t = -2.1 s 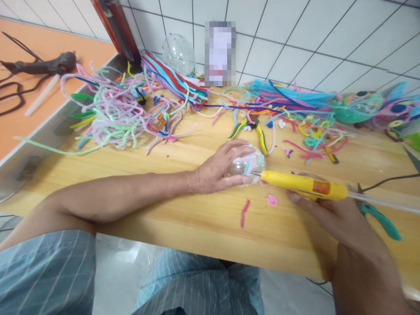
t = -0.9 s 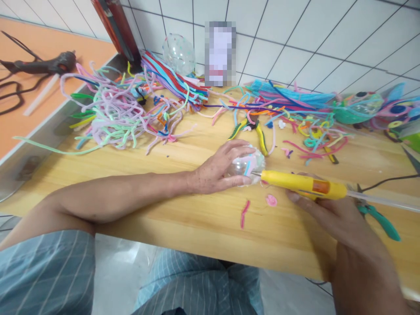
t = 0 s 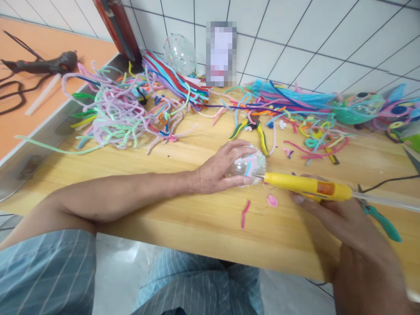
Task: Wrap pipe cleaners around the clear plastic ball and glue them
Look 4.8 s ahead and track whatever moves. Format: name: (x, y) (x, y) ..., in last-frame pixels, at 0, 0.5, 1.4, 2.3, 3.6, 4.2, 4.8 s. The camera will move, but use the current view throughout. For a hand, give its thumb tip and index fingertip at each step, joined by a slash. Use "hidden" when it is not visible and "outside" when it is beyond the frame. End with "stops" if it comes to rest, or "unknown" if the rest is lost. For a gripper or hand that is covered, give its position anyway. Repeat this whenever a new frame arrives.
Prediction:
yellow hot glue gun: (310, 186) (307, 187) (306, 186) (305, 184) outside (399, 193) (399, 193)
right hand: (289, 194)/(289, 194) (289, 195)/(287, 195) (287, 194)/(285, 194) (286, 190)/(287, 191) (388, 177)/(391, 172) (346, 191)/(347, 188) (258, 159)/(259, 165)

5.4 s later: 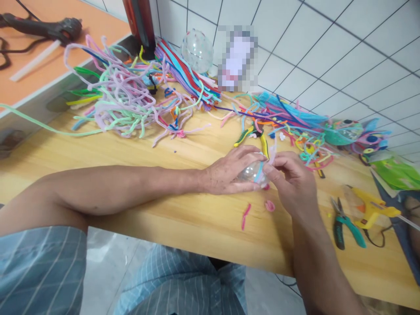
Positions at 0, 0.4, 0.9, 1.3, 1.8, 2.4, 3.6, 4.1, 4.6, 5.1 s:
left hand: (257, 192)/(268, 161) (257, 193)/(269, 162) (256, 189)/(272, 160) (254, 197)/(270, 159) (252, 199)/(266, 156) (251, 190)/(264, 156) (256, 189)/(264, 157) stops
right hand: (265, 166)/(265, 171) (264, 166)/(265, 169) (260, 164)/(260, 164) (260, 163)/(260, 164) (259, 162)/(259, 163) (262, 160)/(265, 161) (269, 161)/(271, 161) stops

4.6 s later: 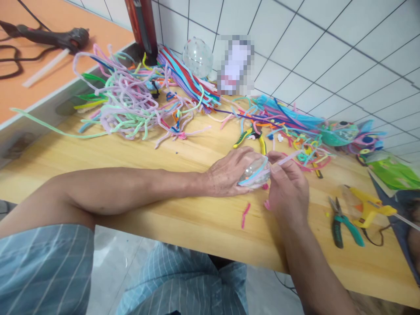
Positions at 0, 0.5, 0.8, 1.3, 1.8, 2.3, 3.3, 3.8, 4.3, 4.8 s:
lilac pipe cleaner: (276, 164) (275, 164) (273, 162) (273, 161) (272, 162) (272, 162) (267, 157) (265, 160) (266, 161) (268, 163)
left hand: (256, 189)/(264, 158) (255, 190)/(265, 159) (254, 190)/(265, 159) (255, 190)/(265, 159) (256, 191)/(264, 159) (256, 190)/(265, 160) (256, 195)/(262, 151) (254, 185)/(268, 157) stops
right hand: (270, 165)/(271, 160) (268, 163)/(269, 161) (266, 163)/(268, 162) (265, 162)/(267, 162) (267, 162)/(268, 162) (265, 162)/(267, 163) (258, 165)/(262, 154) (254, 167)/(261, 154) (260, 165)/(265, 160) (261, 166)/(263, 165)

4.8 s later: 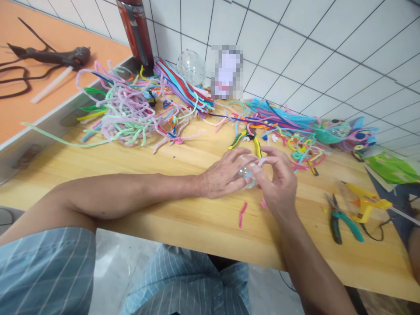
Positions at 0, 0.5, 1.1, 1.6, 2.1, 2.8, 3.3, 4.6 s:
left hand: (249, 182)/(260, 162) (248, 180)/(258, 162) (250, 187)/(258, 161) (252, 190)/(253, 154) (249, 187)/(254, 157) (249, 187)/(256, 157) (250, 188)/(257, 158) (251, 188)/(254, 150)
right hand: (254, 166)/(256, 165) (258, 162)/(261, 165) (255, 163)/(260, 164) (254, 164)/(260, 164) (257, 165)/(260, 167) (258, 166)/(261, 167) (257, 165)/(261, 167) (251, 169)/(261, 154)

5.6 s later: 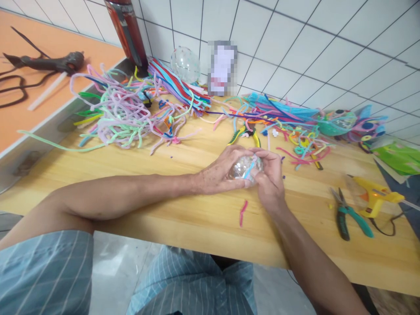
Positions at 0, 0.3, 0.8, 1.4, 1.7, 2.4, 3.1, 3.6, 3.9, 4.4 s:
left hand: (249, 186)/(257, 155) (249, 184)/(256, 156) (249, 185)/(255, 156) (249, 186)/(256, 158) (248, 186)/(255, 156) (249, 184)/(253, 157) (251, 187)/(256, 159) (244, 182)/(250, 155) (242, 182)/(248, 155) (245, 181)/(251, 151)
right hand: (251, 171)/(257, 156) (257, 169)/(261, 154) (249, 171)/(249, 172) (250, 170)/(251, 171) (249, 170)/(254, 158) (256, 171)/(256, 166) (254, 175)/(255, 178) (274, 183)/(274, 174) (366, 209)/(365, 216) (358, 173)/(372, 188)

